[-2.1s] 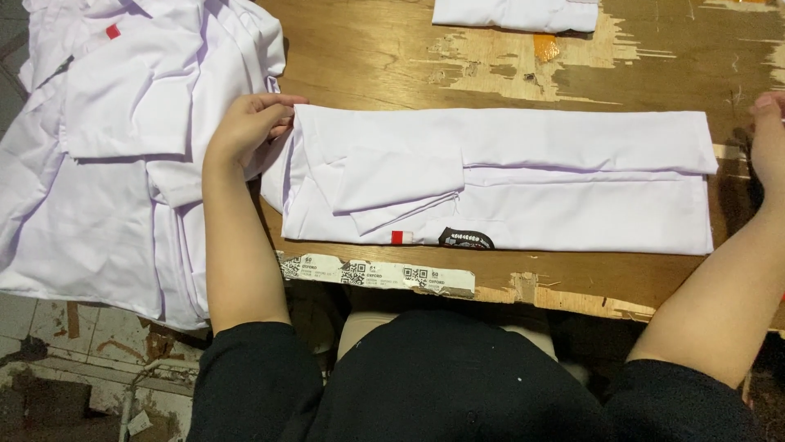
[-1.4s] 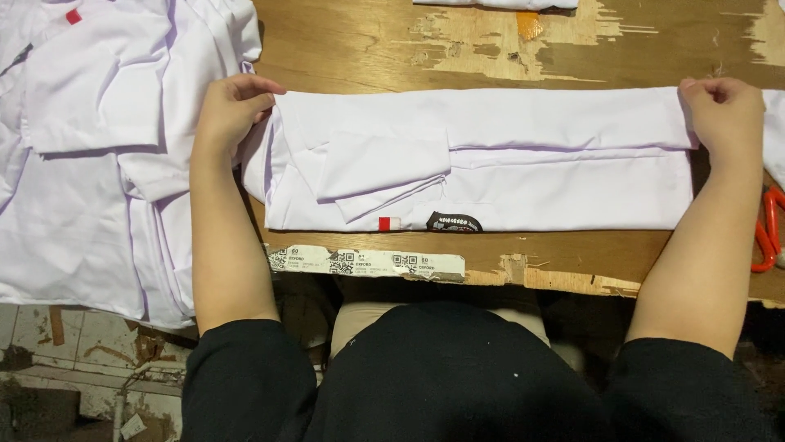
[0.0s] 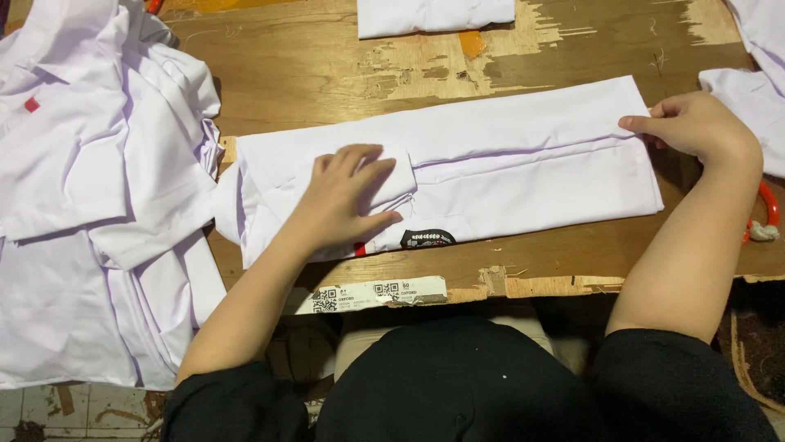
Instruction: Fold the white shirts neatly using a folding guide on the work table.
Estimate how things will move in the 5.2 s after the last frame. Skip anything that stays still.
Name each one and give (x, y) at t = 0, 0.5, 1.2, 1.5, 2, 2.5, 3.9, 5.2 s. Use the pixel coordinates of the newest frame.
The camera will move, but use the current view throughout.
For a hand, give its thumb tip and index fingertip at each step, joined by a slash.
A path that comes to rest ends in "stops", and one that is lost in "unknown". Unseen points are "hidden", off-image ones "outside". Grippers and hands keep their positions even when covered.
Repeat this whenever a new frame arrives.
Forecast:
white collared shirt with red flag patch and black badge: (444, 169) (440, 171) (439, 171) (440, 169) (441, 170) (448, 173) (448, 176) (423, 156)
left hand: (396, 215)/(390, 163) (379, 193)/(384, 165) (418, 166)/(421, 152) (424, 166)/(422, 157) (434, 165)/(425, 161) (282, 100)/(274, 112) (250, 132)/(254, 136) (559, 185)/(538, 132)
right hand: (620, 122)/(661, 141) (624, 122)/(651, 147) (624, 118)/(631, 135) (625, 120)/(633, 137) (627, 125)/(646, 138) (621, 70)/(632, 74) (626, 132)/(674, 139) (601, 106)/(601, 84)

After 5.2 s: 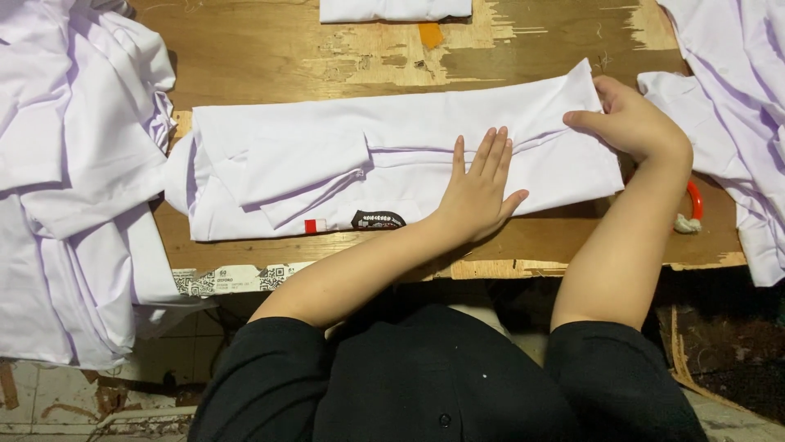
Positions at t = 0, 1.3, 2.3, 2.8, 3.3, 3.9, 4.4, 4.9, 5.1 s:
white collared shirt with red flag patch and black badge: (399, 158) (345, 168) (354, 170) (354, 171) (356, 156) (354, 159) stops
left hand: (526, 191)/(508, 140) (533, 78)/(484, 83) (508, 99)/(508, 87) (508, 96)/(522, 83) (476, 140)/(479, 125) (478, 129)/(475, 130) (501, 183)/(501, 137) (474, 192)/(476, 145) (466, 215)/(469, 161)
right hand: (565, 118)/(567, 98) (511, 205)/(511, 191) (506, 225)/(504, 204) (503, 227)/(498, 209) (500, 141)/(496, 133) (493, 135)/(491, 133) (496, 138)/(492, 130) (507, 139)/(499, 137) (487, 189)/(481, 185)

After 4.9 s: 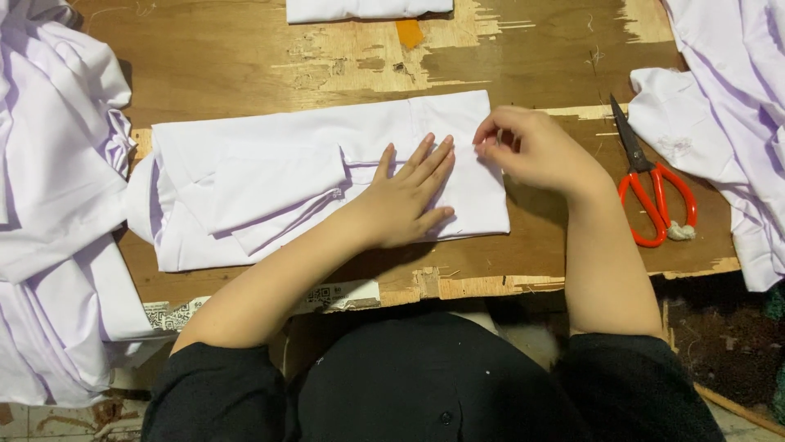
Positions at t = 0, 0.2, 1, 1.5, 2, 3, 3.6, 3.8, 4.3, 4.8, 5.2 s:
white collared shirt with red flag patch and black badge: (323, 182) (320, 180) (316, 180) (319, 181) (324, 181) (340, 174) (359, 168) (392, 166) (338, 179) (309, 168) (298, 173)
left hand: (453, 209)/(454, 157) (446, 232)/(448, 173) (443, 231)/(445, 170) (442, 232)/(445, 169) (453, 209)/(445, 151) (455, 214)/(441, 149) (406, 198)/(386, 151) (431, 203)/(414, 144) (467, 205)/(394, 117) (265, 199)/(270, 183) (217, 201)/(221, 186)
right hand: (485, 152)/(477, 150) (466, 204)/(460, 200) (461, 228)/(470, 227) (479, 233)/(486, 238) (481, 139)/(465, 101) (513, 141)/(525, 137) (499, 155)/(509, 148) (533, 148)/(532, 137) (407, 129)/(410, 123) (274, 88)/(289, 98) (243, 102)/(252, 105)

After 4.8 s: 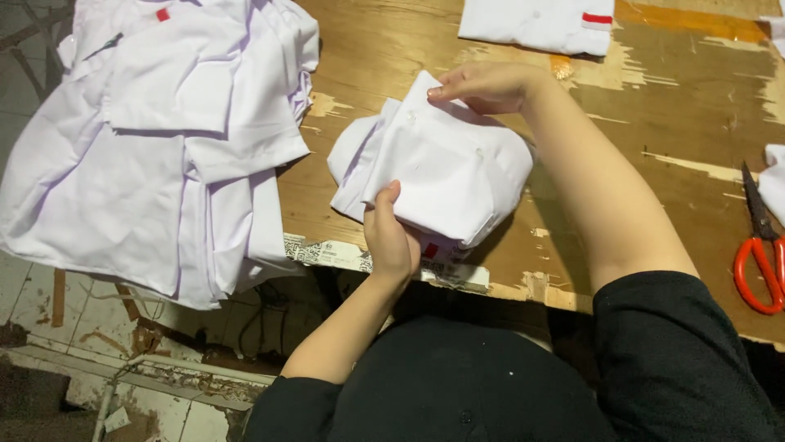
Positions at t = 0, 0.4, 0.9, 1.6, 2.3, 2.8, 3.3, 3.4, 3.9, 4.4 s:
white collared shirt with red flag patch and black badge: (435, 168) (415, 172) (407, 169) (424, 175) (470, 176) (468, 171) (470, 167) (471, 171) (466, 155) (466, 160)
left hand: (396, 184)/(398, 172) (344, 176)/(345, 166) (337, 182)/(325, 169) (355, 126)/(354, 128) (489, 115)/(490, 92) (482, 127)/(485, 97) (486, 121)/(484, 95) (499, 135)/(498, 103) (522, 231)/(511, 170) (393, 95)/(387, 102)
right hand: (429, 94)/(434, 106) (389, 100)/(393, 104) (379, 94)/(381, 95) (409, 97)/(417, 102) (559, 168)/(552, 179) (549, 219)/(552, 224) (554, 220)/(552, 216) (556, 214)/(552, 212) (541, 208)/(553, 202) (506, 70)/(507, 83)

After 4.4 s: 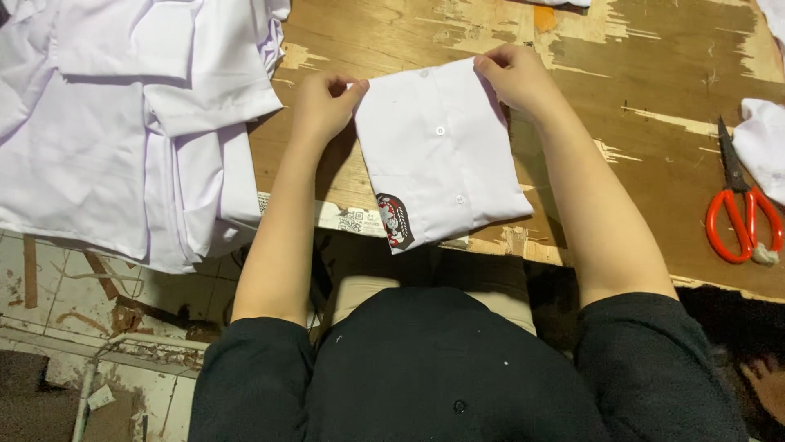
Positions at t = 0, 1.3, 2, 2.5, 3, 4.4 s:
white collared shirt with red flag patch and black badge: (442, 152) (427, 159) (424, 139) (425, 126) (432, 117) (450, 104)
left hand: (365, 84)/(359, 91) (337, 103)/(329, 109) (344, 59)/(344, 67) (424, 125)/(409, 80) (449, 181)/(436, 132) (378, 186)/(353, 139)
right hand: (481, 59)/(482, 72) (463, 72)/(465, 79) (474, 57)/(484, 70) (428, 115)/(438, 76) (455, 178)/(473, 131) (511, 177)/(527, 151)

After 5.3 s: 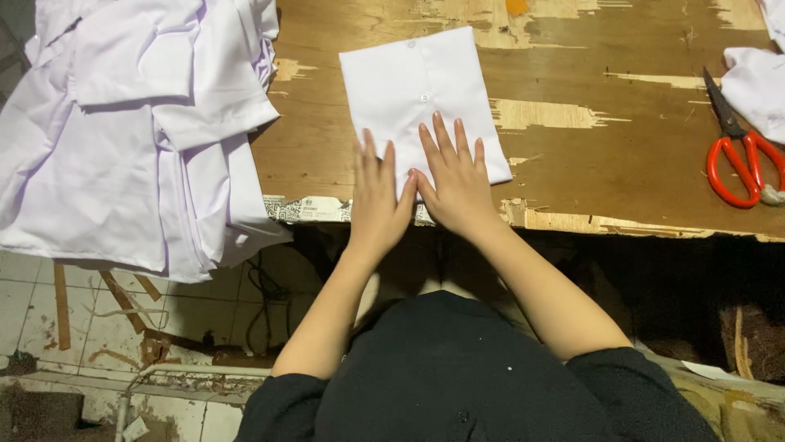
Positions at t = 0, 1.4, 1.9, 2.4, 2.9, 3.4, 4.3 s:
white collared shirt with red flag patch and black badge: (423, 115) (415, 116) (416, 117) (417, 117) (408, 131) (460, 124) (477, 152)
left hand: (411, 176)/(389, 141) (372, 180)/(369, 174) (368, 194)/(360, 181) (364, 145)/(357, 149) (387, 133)/(377, 146) (526, 86)/(517, 85) (405, 99)/(411, 89)
right hand: (417, 172)/(422, 128) (407, 167)/(422, 122) (408, 175)/(422, 122) (407, 224)/(397, 170) (392, 144)/(411, 99) (522, 90)/(474, 105) (522, 93)/(521, 84)

